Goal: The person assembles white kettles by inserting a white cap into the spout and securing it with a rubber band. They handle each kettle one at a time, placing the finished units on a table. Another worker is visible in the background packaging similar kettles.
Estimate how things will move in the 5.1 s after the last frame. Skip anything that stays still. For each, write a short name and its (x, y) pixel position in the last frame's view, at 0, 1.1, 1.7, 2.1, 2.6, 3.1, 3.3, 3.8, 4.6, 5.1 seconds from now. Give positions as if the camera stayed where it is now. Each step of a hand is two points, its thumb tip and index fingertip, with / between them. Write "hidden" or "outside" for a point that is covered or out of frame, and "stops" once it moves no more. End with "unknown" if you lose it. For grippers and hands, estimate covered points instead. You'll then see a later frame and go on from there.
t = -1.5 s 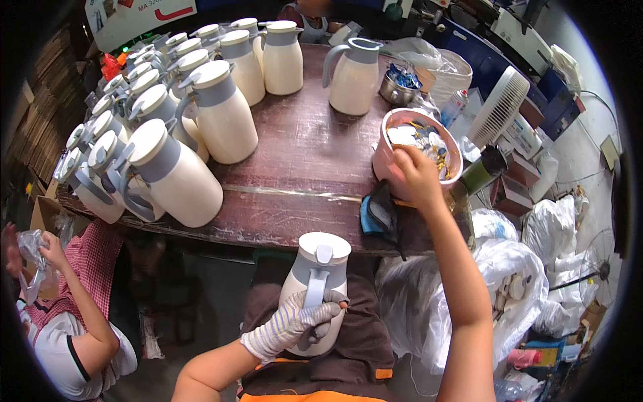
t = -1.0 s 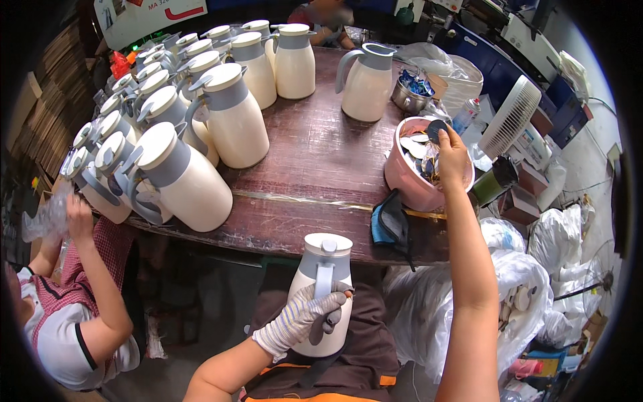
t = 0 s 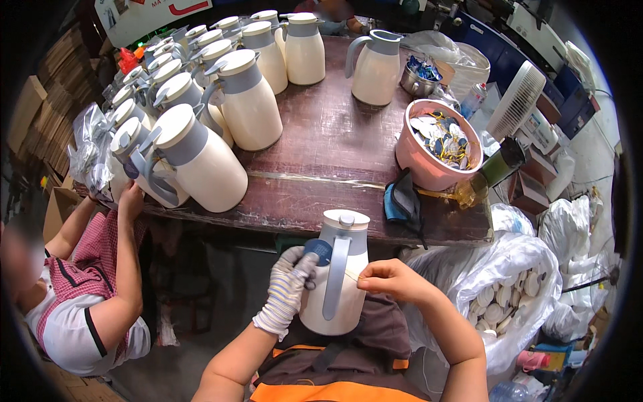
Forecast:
white kettle with grey handle: (336, 274) (334, 284) (314, 290) (311, 296) (246, 230) (220, 190) (222, 183) (240, 153) (235, 144) (235, 144)
round blue and white tag on yellow band: (318, 251) (386, 259) (341, 300) (351, 296) (182, 234) (153, 202) (165, 186) (200, 148) stops
left hand: (314, 254)/(312, 252) (324, 266)/(322, 251) (292, 266)/(290, 250) (296, 282)/(290, 263) (212, 230)/(198, 217) (181, 196)/(166, 186) (189, 187)/(173, 174) (223, 153)/(207, 142) (292, 234)/(288, 218) (282, 200)/(273, 181)
right hand: (362, 284)/(359, 285) (384, 255)/(392, 260) (341, 297)/(351, 298) (357, 300)/(365, 299) (358, 293)/(362, 294) (354, 290)/(356, 289) (358, 288)/(360, 287) (351, 279)/(352, 277) (347, 176)/(351, 159) (380, 65)/(386, 41)

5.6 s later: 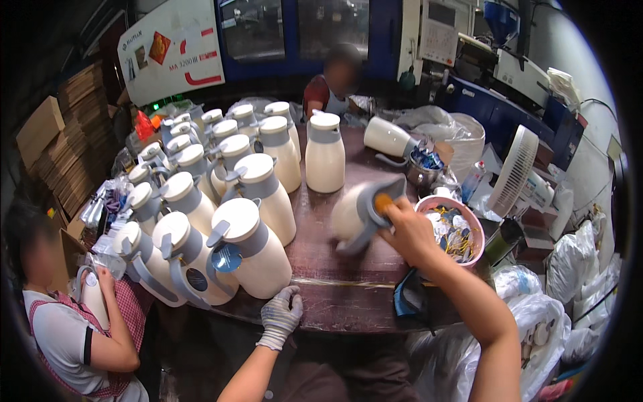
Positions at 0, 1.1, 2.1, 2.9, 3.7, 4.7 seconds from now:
white kettle with grey handle: (364, 212) outside (384, 393) (367, 395) (364, 389) (371, 396)
white kettle lid with grey lever: hidden hidden (503, 355) (396, 374) (394, 352) (383, 355)
left hand: (295, 296)/(295, 289) (354, 389)/(354, 375) (367, 393)/(368, 378) (357, 397)/(358, 381) (356, 366)/(357, 356) (396, 394)/(396, 389)
right hand: (381, 234)/(389, 217) (471, 383)/(486, 376) (514, 360)/(508, 348) (383, 384)/(393, 349) (384, 357)/(392, 333) (373, 360)/(366, 339)

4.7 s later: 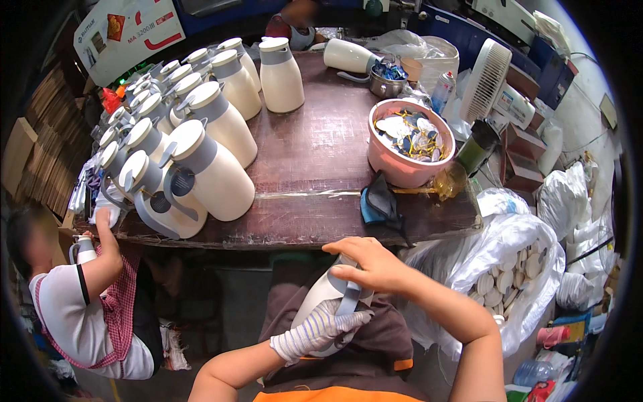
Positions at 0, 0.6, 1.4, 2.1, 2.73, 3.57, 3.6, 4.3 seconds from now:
white kettle with grey handle: (330, 310) (326, 289) (325, 289) (323, 285) (317, 284) (310, 298) stops
white kettle lid with grey lever: (349, 264) (323, 233) (323, 232) (319, 228) (304, 226) (295, 245) (295, 245) (299, 252)
round blue and white tag on yellow band: hidden hidden (365, 262) (283, 268) (352, 236) (334, 281) (334, 282) (317, 292)
left hand: (368, 312)/(370, 307) (339, 291)/(345, 290) (308, 278)/(313, 269) (273, 263)/(270, 259) (309, 275)/(309, 259) (294, 284)/(291, 270) (294, 283)/(291, 271) (286, 281)/(283, 273)
right hand: (336, 269)/(329, 246) (392, 137)/(398, 132) (361, 264)/(356, 256) (366, 260)/(354, 258) (337, 254)/(345, 246) (338, 278)/(336, 270) (338, 280)/(336, 272) (321, 296)/(320, 291)

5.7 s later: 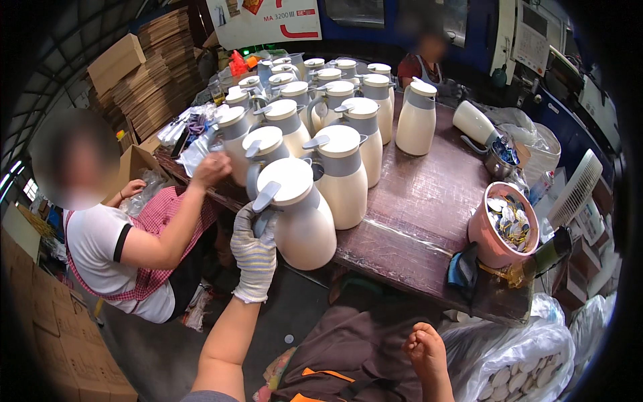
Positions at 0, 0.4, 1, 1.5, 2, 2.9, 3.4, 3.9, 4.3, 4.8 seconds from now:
white kettle with grey handle: (298, 215) (280, 183) (281, 165) stops
white kettle with grey handle: (474, 123) (474, 123) (474, 123) (474, 123) (460, 169) (450, 196) (377, 343) (385, 348) (389, 347) (386, 352)
white kettle with grey handle: (264, 153) (264, 153) (233, 163) (229, 155) stops
white kettle lid with grey lever: (284, 180) (268, 148) (269, 128) stops
white kettle lid with grey lever: hidden hidden hidden hidden hidden hidden hidden hidden (491, 397) (428, 351)
left hand: (279, 219)/(264, 204) (266, 173)/(250, 166) (254, 198)/(228, 192) (264, 219)/(253, 208) (341, 236)/(341, 228) (345, 230)/(338, 213) (383, 330)/(392, 317) (390, 337)/(397, 325) (393, 339)/(399, 327) (385, 354)/(393, 339)
right hand: (420, 333)/(417, 327) (412, 338)/(407, 333) (415, 335)/(410, 330) (448, 258)/(457, 242) (469, 157)/(482, 141) (503, 184)/(495, 180) (530, 354)/(532, 348) (474, 395)/(482, 392) (486, 397)/(501, 391) (414, 366)/(433, 324)

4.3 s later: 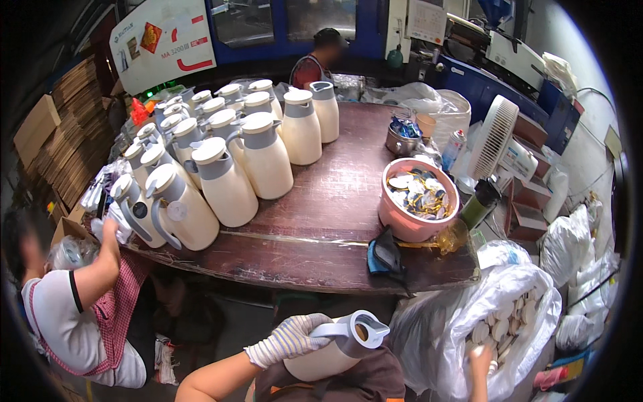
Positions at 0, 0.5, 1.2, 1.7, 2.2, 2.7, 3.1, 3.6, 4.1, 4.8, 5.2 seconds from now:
white kettle with grey handle: (333, 348) (326, 352) (311, 352) (316, 354) (312, 355) (309, 357) (330, 350) (323, 314) (320, 307) (317, 320) (322, 319)
white kettle lid with grey lever: (479, 353) (369, 342) (350, 340) (361, 327) (342, 339) (333, 353) (359, 314) (332, 277) (329, 274) stops
round blue and white tag on yellow band: hidden hidden hidden hidden hidden hidden hidden hidden hidden (455, 168) (442, 181)
left hand: (331, 340)/(335, 327) (331, 356)/(334, 340) (332, 325)/(327, 317) (328, 326)/(328, 312) (324, 326)/(321, 317) (317, 322)/(320, 314) (340, 348)/(347, 345) (322, 312)/(339, 311) (317, 307)/(334, 307) (287, 298)/(317, 310) (288, 297)/(318, 311)
right hand: (473, 355)/(487, 344) (361, 360)/(365, 316) (342, 351)/(337, 317) (348, 331)/(352, 307) (335, 348)/(330, 324) (332, 398)/(311, 366) (347, 326)/(348, 302) (404, 190)/(407, 176) (412, 180)/(412, 177) (453, 168)/(451, 168) (442, 182)/(440, 177)

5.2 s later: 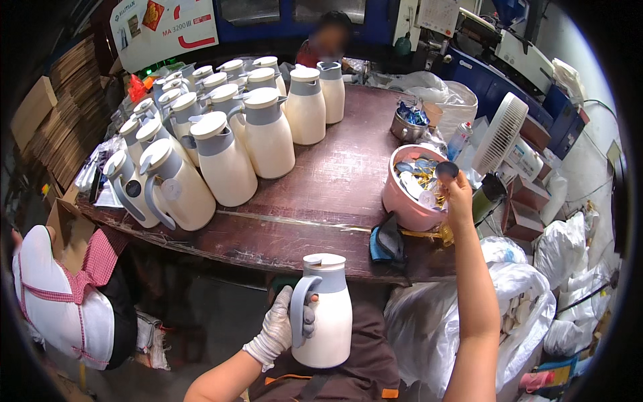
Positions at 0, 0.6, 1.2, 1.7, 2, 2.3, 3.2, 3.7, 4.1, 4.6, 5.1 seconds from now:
white kettle with grey handle: (321, 312) (322, 313) (322, 314) (317, 312) (308, 304) (307, 305) (295, 330) (289, 334) (281, 337) (186, 229) (183, 193)
white kettle lid with grey lever: (323, 260) (326, 262) (329, 261) (326, 261) (301, 254) (299, 256) (305, 290) (298, 301) (288, 303) (166, 196) (166, 158)
round blue and white tag on yellow band: (446, 171) (455, 174) (332, 296) (281, 289) (312, 305) (311, 297) (340, 333) (347, 341) (328, 335) (186, 246) (184, 195)
left hand: (284, 285)/(315, 300) (289, 287)/(313, 300) (300, 297)/(306, 289) (281, 295)/(279, 289) (306, 315)/(302, 304) (310, 308)/(315, 292) (281, 318)/(274, 302) (272, 328)/(265, 311) (268, 331)/(258, 317) (166, 231)/(153, 226) (168, 181)/(157, 181)
right hand: (446, 172)/(444, 167) (448, 175)/(449, 175) (336, 306)/(338, 309) (342, 310)/(328, 314) (317, 313)/(306, 294) (312, 309)/(318, 298) (342, 325)/(339, 328) (355, 343)/(352, 339) (349, 331)/(350, 334) (360, 320)/(357, 312) (360, 321)/(357, 313)

